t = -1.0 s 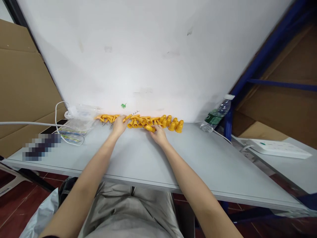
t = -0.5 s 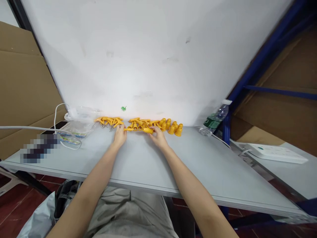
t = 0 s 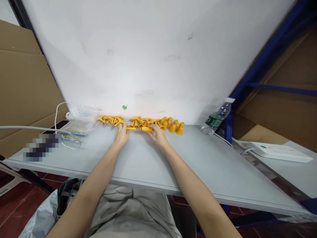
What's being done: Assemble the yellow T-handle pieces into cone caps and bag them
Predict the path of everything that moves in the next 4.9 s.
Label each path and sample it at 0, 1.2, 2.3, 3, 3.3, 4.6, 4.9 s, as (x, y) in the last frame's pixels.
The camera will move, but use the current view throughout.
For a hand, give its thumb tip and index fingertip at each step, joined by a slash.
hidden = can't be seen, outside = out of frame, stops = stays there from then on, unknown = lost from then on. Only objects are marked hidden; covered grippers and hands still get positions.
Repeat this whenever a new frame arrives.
yellow T-handle corkscrew: (129, 128) (133, 128) (133, 126) (133, 126) (134, 126) (135, 118) hidden
left hand: (128, 130)/(130, 126) (133, 129)/(135, 124) (133, 128)/(134, 123) (135, 128)/(135, 123) (134, 128)/(135, 123) (129, 123)/(124, 116) (120, 120)/(116, 114)
right hand: (147, 131)/(146, 127) (151, 124)/(151, 134) (149, 129)/(148, 121) (149, 127)/(148, 124) (148, 129)/(148, 122) (141, 124)/(137, 120) (137, 129)/(136, 117)

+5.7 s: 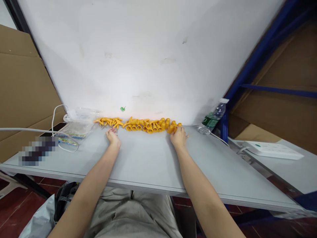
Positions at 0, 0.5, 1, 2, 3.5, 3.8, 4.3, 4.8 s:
yellow T-handle corkscrew: hidden hidden hidden (117, 122) (111, 113) (123, 126) stops
yellow cone cap: (171, 129) (171, 130) (172, 130) (171, 130) (163, 123) (150, 126) (145, 130) (145, 130)
left hand: (110, 131)/(111, 127) (134, 118)/(132, 116) (137, 120)/(136, 122) (141, 124)/(142, 123) (113, 116)/(113, 115) (124, 124)/(123, 124) (128, 127)/(125, 126) (125, 125)/(126, 124)
right hand: (174, 132)/(174, 127) (168, 132)/(171, 130) (169, 133)/(171, 131) (169, 133)/(171, 130) (162, 126)/(162, 121) (151, 128)/(149, 123) (145, 133)/(143, 128) (145, 132)/(144, 127)

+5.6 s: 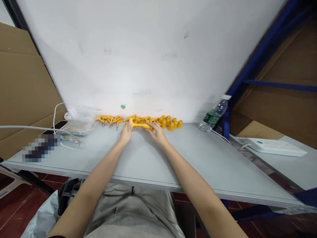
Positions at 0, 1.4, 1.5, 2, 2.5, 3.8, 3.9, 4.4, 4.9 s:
right hand: (147, 129)/(146, 123) (151, 122)/(152, 126) (150, 125)/(150, 123) stops

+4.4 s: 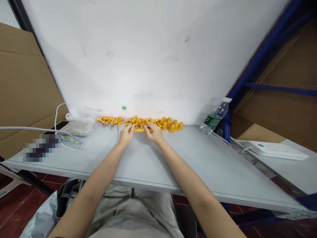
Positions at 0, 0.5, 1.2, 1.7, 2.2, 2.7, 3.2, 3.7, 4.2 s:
left hand: (134, 124)/(134, 131) (132, 126)/(134, 129) (132, 125)/(134, 129) (133, 126)/(135, 128) (130, 124)/(132, 128) (130, 124)/(132, 129) (130, 124)/(132, 125) stops
right hand: (145, 126)/(147, 131) (146, 122)/(147, 130) (147, 121)/(149, 128) (145, 122)/(146, 129) (146, 132)/(145, 124) (146, 134)/(145, 126) (144, 128)/(145, 127) (157, 125)/(154, 119) (164, 128)/(167, 117)

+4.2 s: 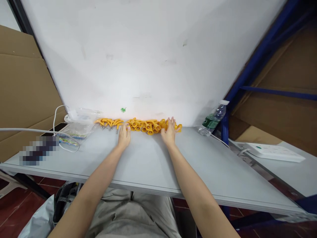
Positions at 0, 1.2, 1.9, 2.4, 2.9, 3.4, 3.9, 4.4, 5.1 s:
yellow T-handle corkscrew: hidden hidden hidden hidden (116, 121) (117, 118) (116, 117) (127, 132) (127, 132)
yellow cone cap: hidden hidden (171, 128) (164, 126) (164, 124) (163, 125) (161, 125) (157, 125) (155, 125)
left hand: (129, 127)/(130, 125) (131, 127)/(131, 126) (132, 129)/(133, 129) (119, 125)/(119, 121) (117, 128)/(120, 125) (117, 123)/(119, 121) (118, 117)/(119, 115) (128, 129)/(128, 127) (127, 131)/(128, 130)
right hand: (163, 130)/(166, 119) (166, 127)/(168, 122) (170, 129)/(169, 124) (165, 121)/(164, 121) (161, 125)/(165, 124) (160, 126)/(164, 125) (158, 126)/(162, 125) (155, 127)/(158, 125) (153, 129)/(155, 125)

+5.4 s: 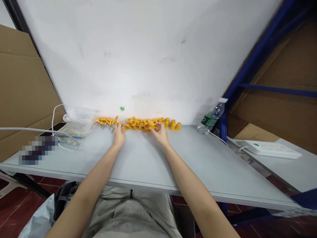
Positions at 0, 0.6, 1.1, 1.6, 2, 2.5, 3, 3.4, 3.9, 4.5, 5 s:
yellow T-handle corkscrew: (122, 127) (127, 128) (127, 128) (130, 127) stops
yellow cone cap: (151, 124) (146, 127) (146, 128) (143, 128) stops
left hand: (122, 126)/(125, 123) (124, 130)/(127, 126) (123, 130)/(126, 126) (128, 130)/(130, 126) (129, 130)/(132, 127) (129, 130)/(132, 127) (129, 130)/(131, 127) (129, 130)/(132, 127) (130, 130)/(132, 126) (130, 129)/(132, 125) (133, 129)/(133, 125)
right hand: (149, 127)/(154, 124) (148, 130)/(147, 124) (148, 131)/(147, 124) (145, 131)/(144, 125) (146, 127)/(146, 130) (146, 126)/(147, 136) (145, 127)/(146, 128) stops

